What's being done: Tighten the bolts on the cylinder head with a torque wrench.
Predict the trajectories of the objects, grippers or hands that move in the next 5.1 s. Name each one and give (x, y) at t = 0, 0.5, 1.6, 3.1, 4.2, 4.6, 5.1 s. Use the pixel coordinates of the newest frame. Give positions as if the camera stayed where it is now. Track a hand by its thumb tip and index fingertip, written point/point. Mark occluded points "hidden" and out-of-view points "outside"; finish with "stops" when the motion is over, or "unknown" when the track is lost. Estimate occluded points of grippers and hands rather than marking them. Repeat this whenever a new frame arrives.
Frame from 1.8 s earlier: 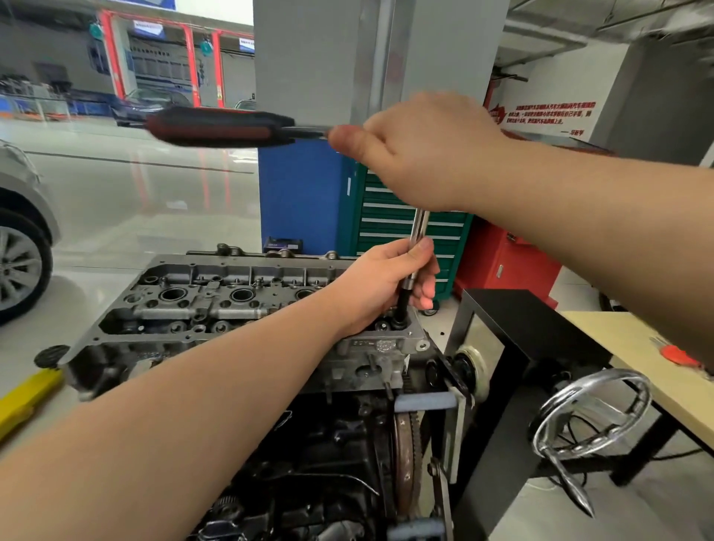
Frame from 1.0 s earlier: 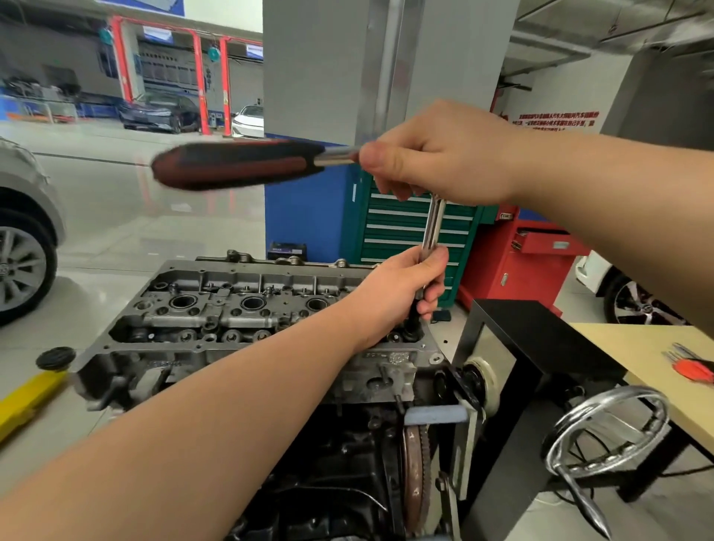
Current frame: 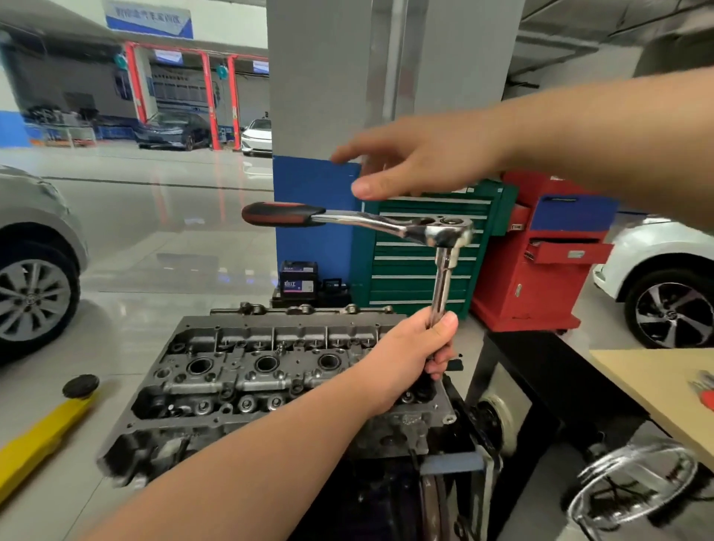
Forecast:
ratchet wrench with red-black handle and socket extension: (447, 248) (445, 249) (451, 252) (463, 270) (449, 263) (441, 265) (456, 285)
left hand: (456, 318)/(445, 338) (454, 315)/(445, 338) (472, 279)/(459, 293) (484, 299)/(447, 310) (476, 292)/(441, 325) (466, 300)/(439, 327) (408, 283)/(410, 301)
right hand: (351, 187)/(331, 156) (320, 221)/(284, 216) (417, 185)/(406, 233) (443, 248)/(453, 233) (422, 238)/(441, 230) (412, 233)/(456, 238) (417, 242)/(452, 286)

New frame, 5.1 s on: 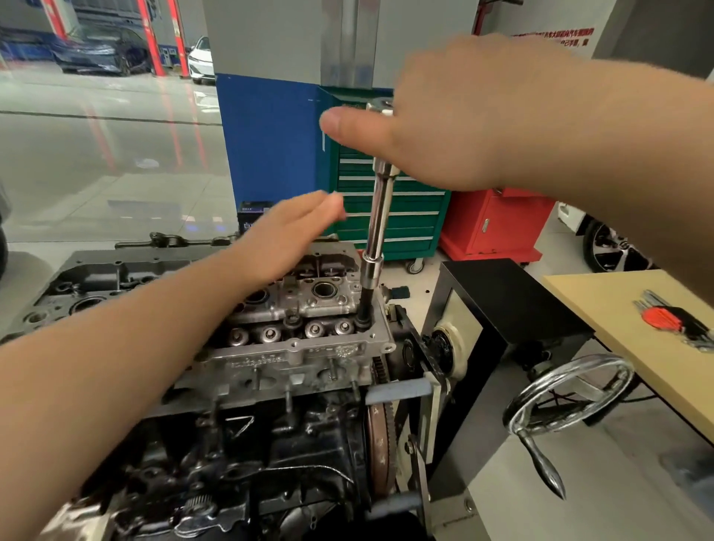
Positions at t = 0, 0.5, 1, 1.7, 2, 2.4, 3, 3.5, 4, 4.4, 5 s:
ratchet wrench with red-black handle and socket extension: (383, 184) (387, 175) (380, 170) (374, 172) (379, 177) (385, 171) (374, 177) (382, 180) (384, 173) (386, 174) (383, 186)
left hand: (340, 196)/(350, 222) (314, 242)/(291, 232) (314, 242)/(292, 232) (333, 206)/(338, 212) (356, 138)/(393, 229) (401, 211)/(394, 243) (411, 212)/(378, 257) (401, 181)/(379, 231) (419, 198)/(400, 195) (424, 186)/(389, 215) (404, 182)/(390, 234)
right hand: (327, 122)/(380, 188) (340, 110)/(404, 142) (346, 119)/(350, 129) (338, 164)/(333, 141) (312, 133)/(403, 130) (350, 135)/(364, 128) (310, 124)/(412, 138) (329, 125)/(402, 133) (345, 137)/(359, 131) (328, 139)/(422, 145) (342, 124)/(413, 141)

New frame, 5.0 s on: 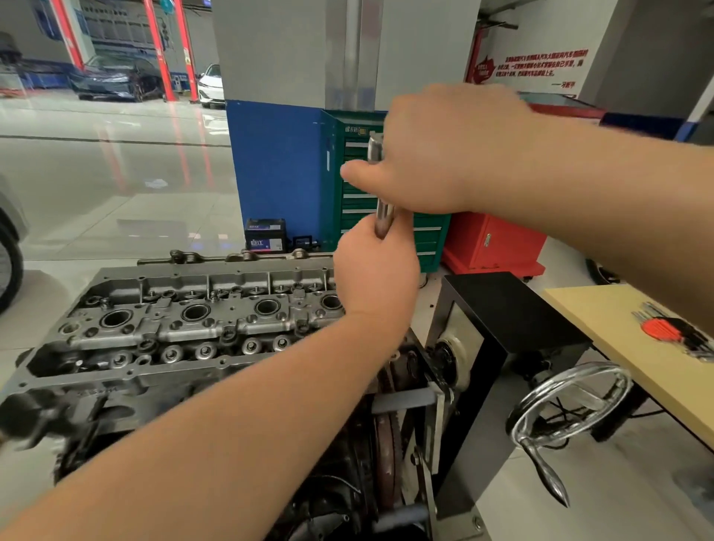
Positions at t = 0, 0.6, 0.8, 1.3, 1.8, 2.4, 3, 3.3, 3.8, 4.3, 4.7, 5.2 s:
ratchet wrench with red-black handle and socket extension: (385, 206) (379, 207) (389, 201) (381, 200) (386, 193) (395, 193) (393, 199) (384, 191) (382, 192) (392, 194) (381, 182) (382, 185)
left hand: (404, 203)/(392, 249) (399, 200)/(397, 231) (422, 206)/(389, 229) (412, 203)/(395, 225) (405, 199)/(391, 238) (430, 223)/(390, 263) (422, 242)/(379, 256) (399, 205)/(396, 245) (415, 205)/(384, 235) (423, 209)/(391, 244) (416, 200)/(390, 246) (450, 85)/(441, 63)
right hand: (348, 154)/(411, 168) (328, 170)/(370, 170) (330, 170)/(421, 173) (333, 159)/(370, 166) (343, 147)/(365, 157) (348, 149)/(438, 167) (347, 145)/(353, 194) (341, 148)/(383, 164) (327, 150)/(424, 177) (344, 151)/(440, 182) (420, 192)/(422, 162) (434, 141)/(434, 154)

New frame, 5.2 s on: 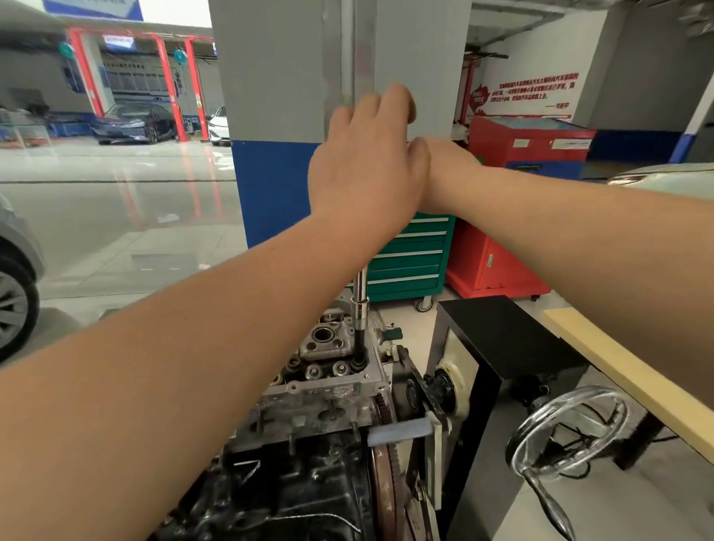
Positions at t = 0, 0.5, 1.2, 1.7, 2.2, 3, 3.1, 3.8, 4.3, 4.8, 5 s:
ratchet wrench with red-black handle and socket extension: (364, 223) (368, 234) (379, 233) (360, 239) (370, 249) (378, 256) (371, 254) (372, 256) (359, 259) (367, 279) (356, 261)
left hand: (415, 135)/(407, 116) (438, 145)/(391, 205) (451, 150)/(420, 204) (370, 193)/(374, 197) (453, 152)/(414, 212) (438, 168)/(419, 203) (439, 166)/(415, 201) (425, 166)/(407, 201) (388, 173)/(373, 200) (408, 179)/(410, 197) (378, 167)/(378, 191)
right hand: (412, 179)/(412, 191) (449, 190)/(479, 197) (471, 202)/(503, 208) (396, 174)/(400, 191) (456, 197)/(488, 204) (449, 225)/(496, 221) (451, 207)/(490, 206) (435, 213)/(463, 215) (411, 187)/(411, 188) (408, 188)/(408, 191) (403, 181)/(400, 186)

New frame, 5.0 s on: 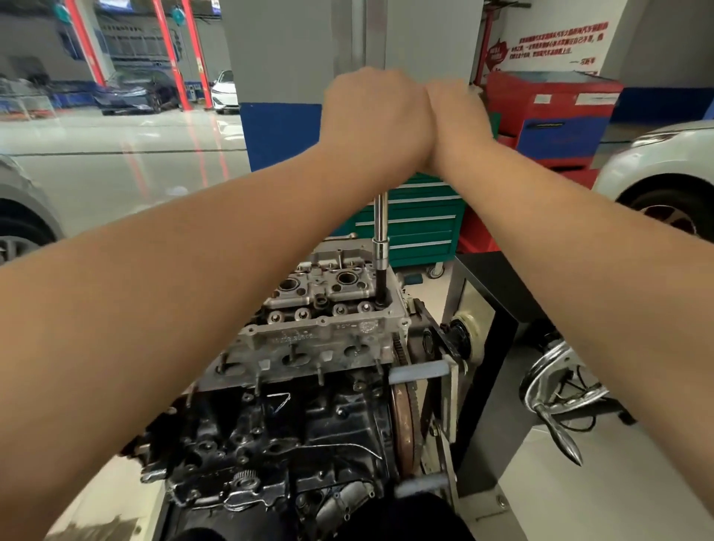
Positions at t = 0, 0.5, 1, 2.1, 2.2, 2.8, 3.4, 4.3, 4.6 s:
ratchet wrench with red-black handle and socket extension: (380, 203) (391, 206) (404, 192) (386, 202) (387, 196) (384, 206) (388, 225) (389, 191) (397, 194)
left hand: (406, 100)/(406, 127) (426, 110)/(424, 134) (454, 93)/(435, 130) (409, 116)/(406, 136) (425, 98)/(402, 130) (398, 117)/(398, 138) (420, 118)/(416, 133) (422, 100)/(399, 134) (441, 94)/(412, 135)
right hand: (429, 121)/(424, 127) (446, 136)/(458, 139) (462, 158)/(497, 152) (415, 134)/(414, 135) (439, 130)/(447, 137) (408, 134)/(406, 138) (418, 129)/(426, 142) (433, 134)/(447, 135) (462, 139)/(488, 143)

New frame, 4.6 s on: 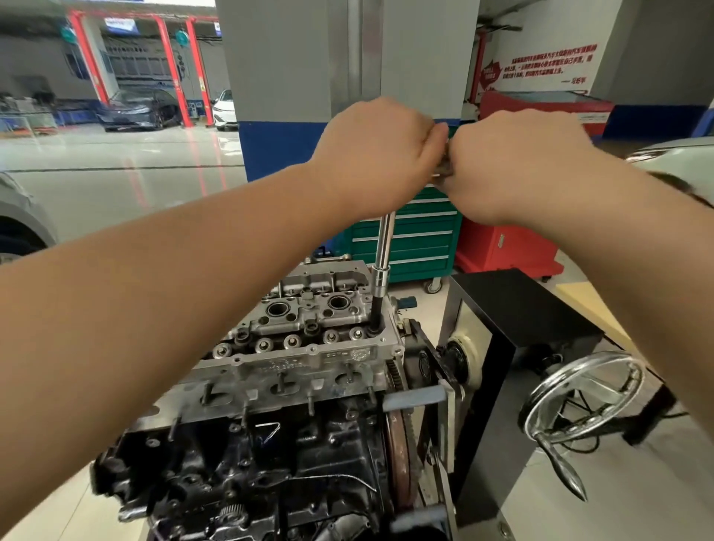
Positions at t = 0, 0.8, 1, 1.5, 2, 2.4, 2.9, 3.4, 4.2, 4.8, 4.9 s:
ratchet wrench with red-black handle and socket extension: (387, 220) (385, 245) (383, 238) (388, 217) (397, 202) (383, 249) (399, 213) (373, 230) (384, 239) (379, 246) (389, 224)
left hand: (430, 121)/(401, 161) (431, 137)/(424, 156) (420, 148)/(419, 160) (459, 125)/(417, 163) (488, 122)/(435, 164) (420, 162)/(415, 184) (466, 119)/(427, 172) (429, 127)/(397, 169) (439, 130)/(413, 168) (407, 142)/(405, 165) (466, 127)/(422, 170)
right hand: (452, 164)/(478, 170) (457, 165)/(486, 174) (449, 160)/(457, 168) (481, 167)/(507, 177) (498, 171)/(541, 174) (460, 153)/(465, 162) (523, 193)/(549, 181) (440, 146)/(449, 153) (459, 152)/(471, 162) (448, 158)/(449, 167) (478, 161)/(493, 169)

